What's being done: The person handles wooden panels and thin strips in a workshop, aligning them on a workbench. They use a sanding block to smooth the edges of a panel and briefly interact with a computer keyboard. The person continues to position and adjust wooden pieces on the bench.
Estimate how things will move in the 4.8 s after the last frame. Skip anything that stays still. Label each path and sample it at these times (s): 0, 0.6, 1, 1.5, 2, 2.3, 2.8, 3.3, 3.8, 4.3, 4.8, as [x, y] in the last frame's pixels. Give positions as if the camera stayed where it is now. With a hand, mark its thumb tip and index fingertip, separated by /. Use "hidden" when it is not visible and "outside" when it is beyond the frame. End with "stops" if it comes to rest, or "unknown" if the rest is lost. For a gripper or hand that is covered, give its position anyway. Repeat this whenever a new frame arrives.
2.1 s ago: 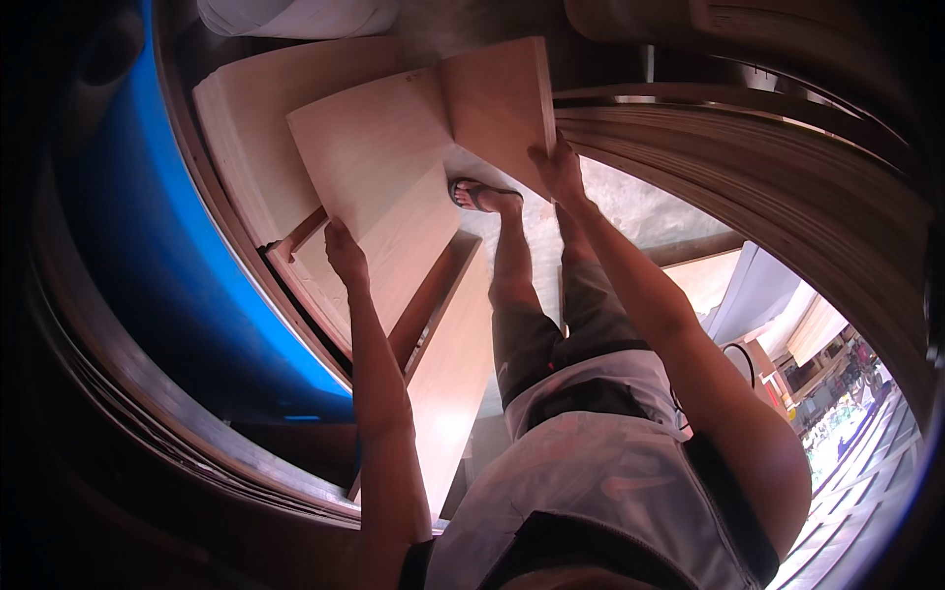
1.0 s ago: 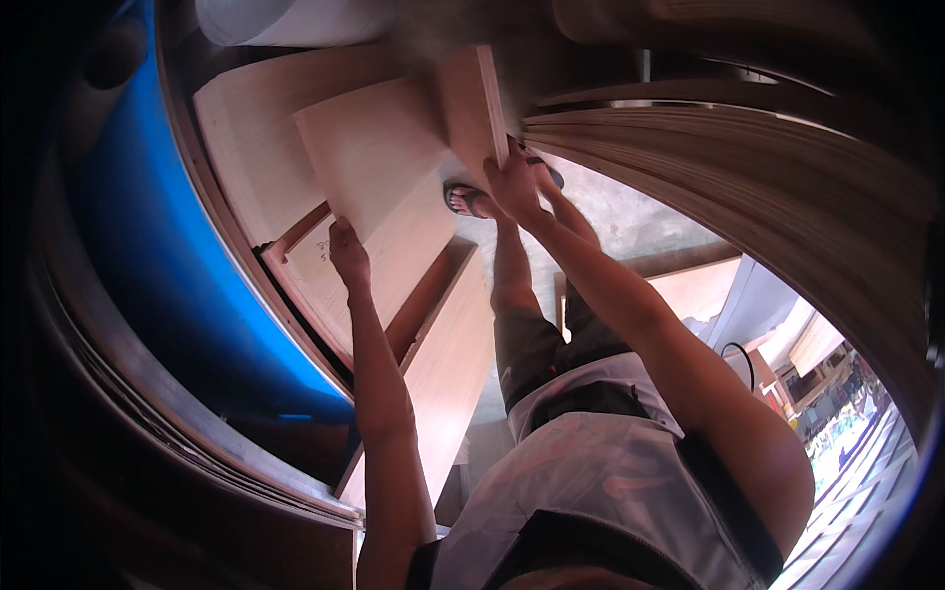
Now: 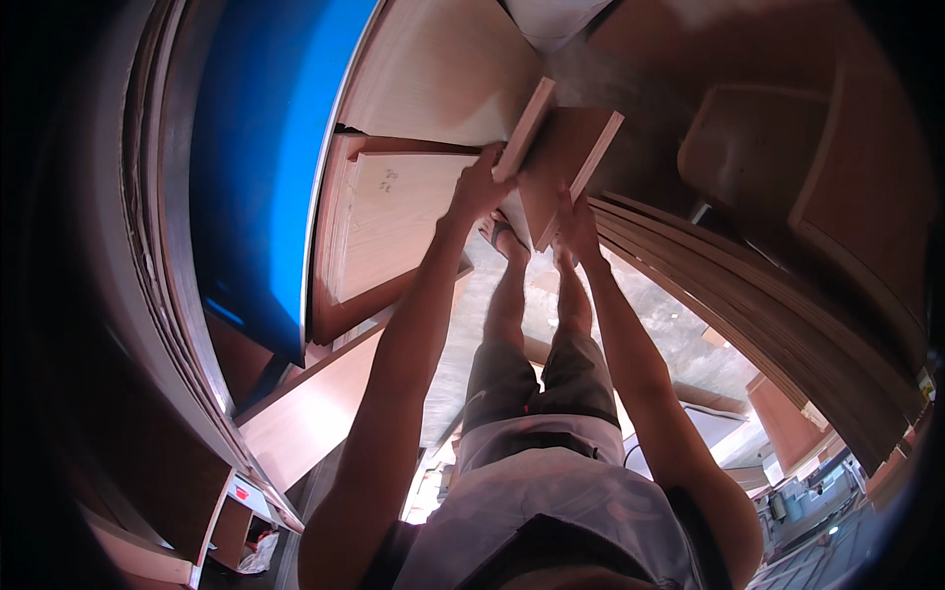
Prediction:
pale plywood panel with handwritten numbers: [520, 140] [454, 209] [435, 348] [483, 418] [461, 403] [507, 375] [675, 404] [759, 478] [758, 517] [733, 527] [722, 541]
plain pale plywood panel: [569, 162] [564, 161] [528, 146] [475, 115] [486, 153] [486, 153] [486, 153] hidden hidden hidden hidden
left hand: [519, 178]/[500, 143] [411, 259]/[395, 231] [427, 428]/[397, 412] [477, 469]/[457, 465] [449, 437]/[434, 422] [475, 395]/[482, 379] [653, 413]/[671, 398] [763, 474]/[772, 469] [765, 512]/[769, 510] [743, 527]/[742, 527] [741, 531]/[741, 530]
right hand: [561, 186]/[567, 188] [553, 185]/[564, 184] [504, 160]/[532, 159] [443, 133]/[483, 122] [618, 364]/[619, 364] [665, 420]/[661, 413] [637, 452]/[628, 453] [672, 469]/[668, 462] [656, 490]/[649, 484] [720, 537]/[717, 532] [698, 558]/[697, 553]

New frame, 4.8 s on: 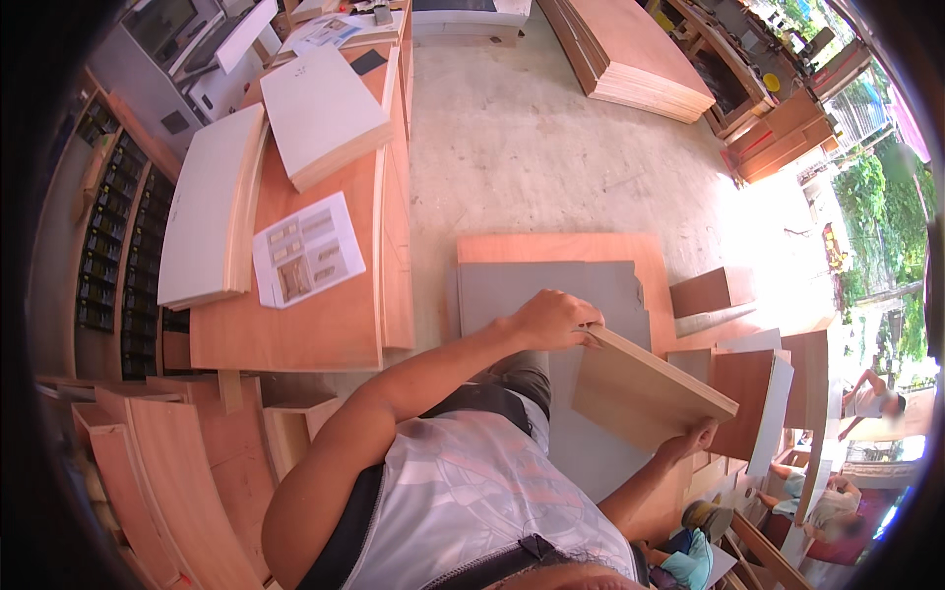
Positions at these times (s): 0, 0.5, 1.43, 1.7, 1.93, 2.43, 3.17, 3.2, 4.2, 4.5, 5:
pale plywood panel with handwritten numbers: [642, 395] [667, 254] [565, 50] [541, 18] outside outside outside outside outside outside outside
left hand: [592, 338]/[594, 326] [508, 210]/[500, 211] [453, 60]/[446, 63] [456, 47]/[450, 51] [458, 12]/[454, 15] outside outside outside outside outside outside
right hand: [712, 419]/[700, 412] [719, 250]/[709, 268] [609, 35]/[605, 44] [565, 3]/[567, 14] outside outside outside outside outside outside outside

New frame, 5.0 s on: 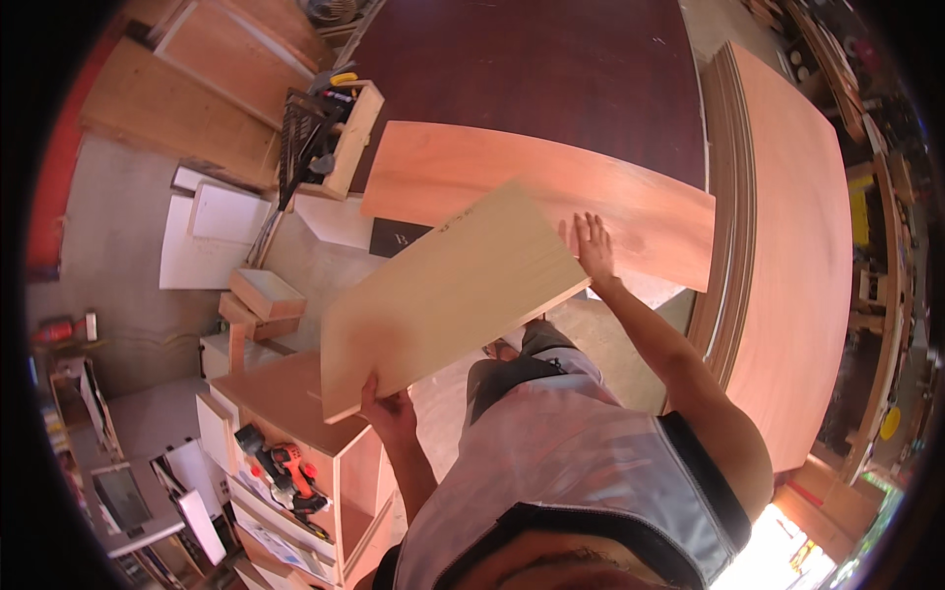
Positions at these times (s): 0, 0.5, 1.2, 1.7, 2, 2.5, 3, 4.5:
pale plywood panel with handwritten numbers: [443, 299] [399, 367] [443, 289] [460, 229] [469, 211] [487, 200] [503, 198] [525, 184]
long narrow plywood strip: [549, 186] [529, 176] [558, 94] [559, 54] outside stops
left hand: [370, 377]/[367, 361] [369, 448]/[363, 435] [387, 378]/[378, 367] [418, 323]/[421, 308] [441, 281]/[437, 274] [462, 223]/[456, 216] [477, 228]/[472, 225] [391, 390]/[398, 408]
right hand: [562, 257]/[579, 214] [569, 218]/[552, 193] [566, 146]/[571, 111] [571, 84]/[575, 64] [489, 100]/[485, 90] [534, 245]/[504, 205] [546, 245]/[518, 217] [435, 170]/[439, 148]

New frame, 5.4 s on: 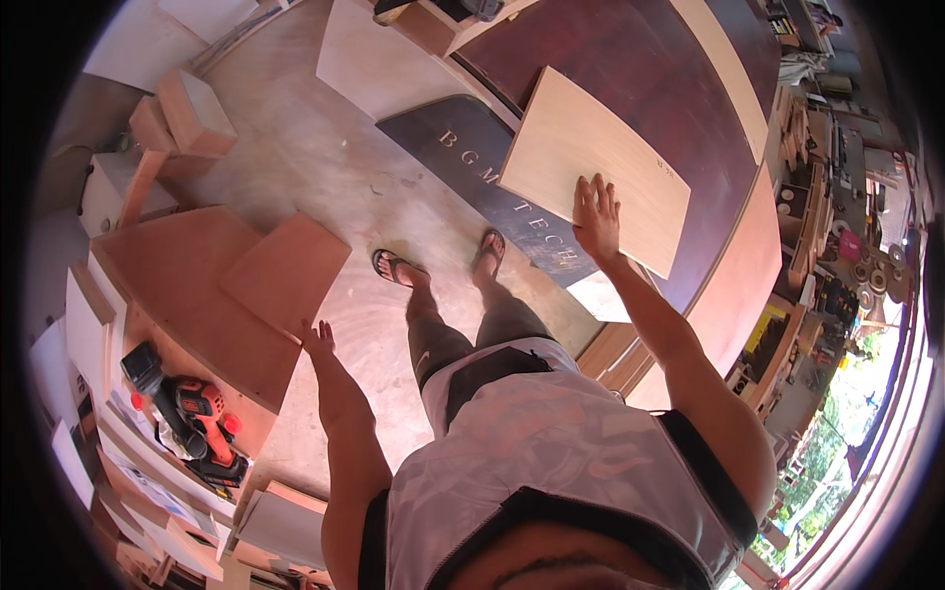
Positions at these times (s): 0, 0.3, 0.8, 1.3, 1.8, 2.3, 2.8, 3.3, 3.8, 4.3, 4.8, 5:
pale plywood panel with handwritten numbers: [595, 173] [598, 109] [602, 148] [599, 153] [550, 87] stops
reddish plywood panel: [288, 274] [288, 274] [282, 278] [301, 243] [326, 302] [537, 437] [592, 190] [591, 164] [606, 158] [617, 176] [609, 174] [600, 125]
gray sanding block: hidden hidden hidden hidden hidden hidden hidden [221, 545] [221, 545] [215, 536] [210, 528] [257, 566]
left hand: [300, 316]/[303, 325] [310, 315]/[306, 320] [314, 312]/[308, 325] [311, 261]/[288, 263] [296, 341]/[274, 334] outside [504, 270]/[478, 244] [528, 215]/[502, 202] [314, 419]/[305, 415] [193, 490]/[177, 487] [208, 549]/[201, 545] [280, 556]/[253, 538]
right hand: [584, 218]/[584, 179] [629, 167]/[628, 135] [568, 197]/[595, 157] [573, 219]/[602, 178] [509, 258]/[514, 224] [557, 179]/[525, 176] [675, 140]/[668, 149] [671, 137]/[686, 139] [602, 157]/[623, 142] [596, 196]/[617, 180] [598, 194]/[615, 182] [584, 137]/[602, 116]

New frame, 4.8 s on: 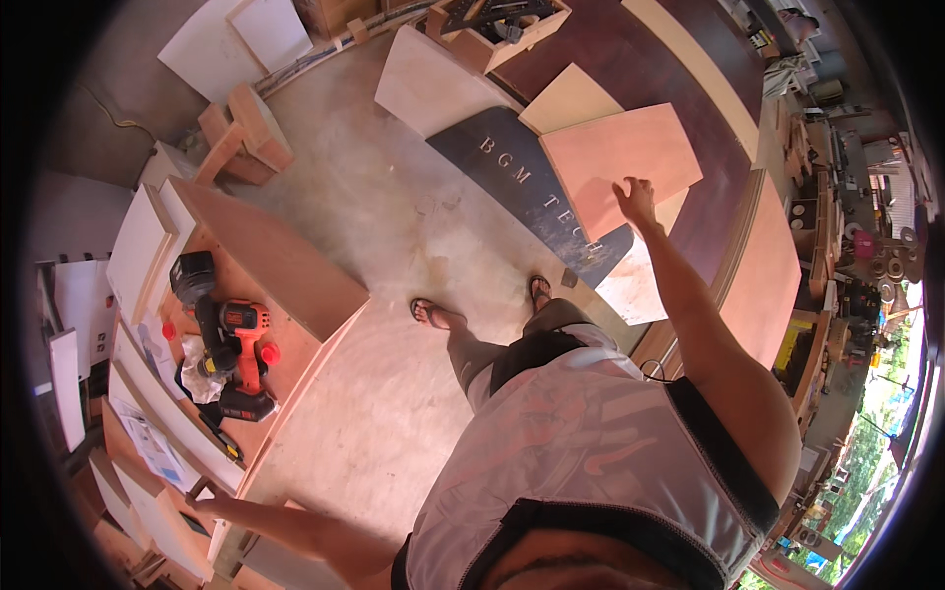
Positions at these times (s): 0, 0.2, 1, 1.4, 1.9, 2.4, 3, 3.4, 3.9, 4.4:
reddish plywood panel: [620, 165] [610, 133] [625, 168] [620, 167] [619, 167] [622, 166] [623, 188] [617, 164] [610, 186] [603, 181]
gray sanding block: [202, 488] [243, 497] [620, 194] [595, 183] [598, 193] [595, 220] [557, 185] [627, 269] [612, 249] [595, 228]
left hand: [193, 513]/[187, 511] [275, 513]/[250, 487] [590, 225]/[581, 200] [569, 204]/[555, 185] [583, 209]/[561, 195] [596, 238]/[573, 226] [549, 196]/[526, 177] [638, 294]/[620, 270] [539, 156]/[516, 146] [599, 236]/[572, 228]
right hand: [614, 184]/[627, 176] [598, 143]/[611, 127] [608, 155]/[622, 136] [606, 157]/[620, 138] [610, 153]/[627, 135] [611, 161]/[621, 135] [614, 201]/[606, 168] [631, 145]/[647, 132] [615, 164]/[617, 140] [618, 166]/[620, 144]

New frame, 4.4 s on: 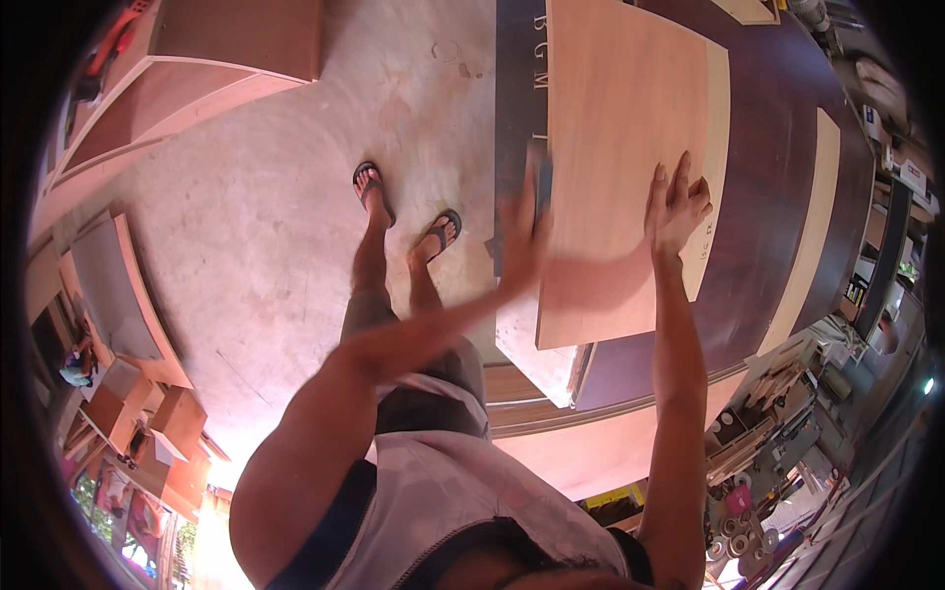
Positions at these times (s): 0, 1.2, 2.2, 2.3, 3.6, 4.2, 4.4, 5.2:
reddish plywood panel: [623, 170] [617, 173] [623, 167] [624, 166] [628, 175] [631, 175] [628, 197] [609, 153]
gray sanding block: [539, 180] [548, 293] [486, 145] [493, 176] [492, 228] [482, 302] [427, 250] [519, 295]
left hand: [547, 213]/[526, 170] [520, 312]/[565, 305] [475, 180]/[486, 132] [478, 213]/[499, 169] [501, 247]/[505, 205] [459, 320]/[489, 299] [411, 283]/[434, 253] [488, 312]/[517, 289]
right hand: [658, 172]/[686, 159] [655, 163]/[682, 150] [669, 118]/[687, 108] [667, 115]/[684, 104] [662, 120]/[680, 107] [658, 117]/[678, 102] [639, 129]/[661, 106] [667, 111]/[696, 116]

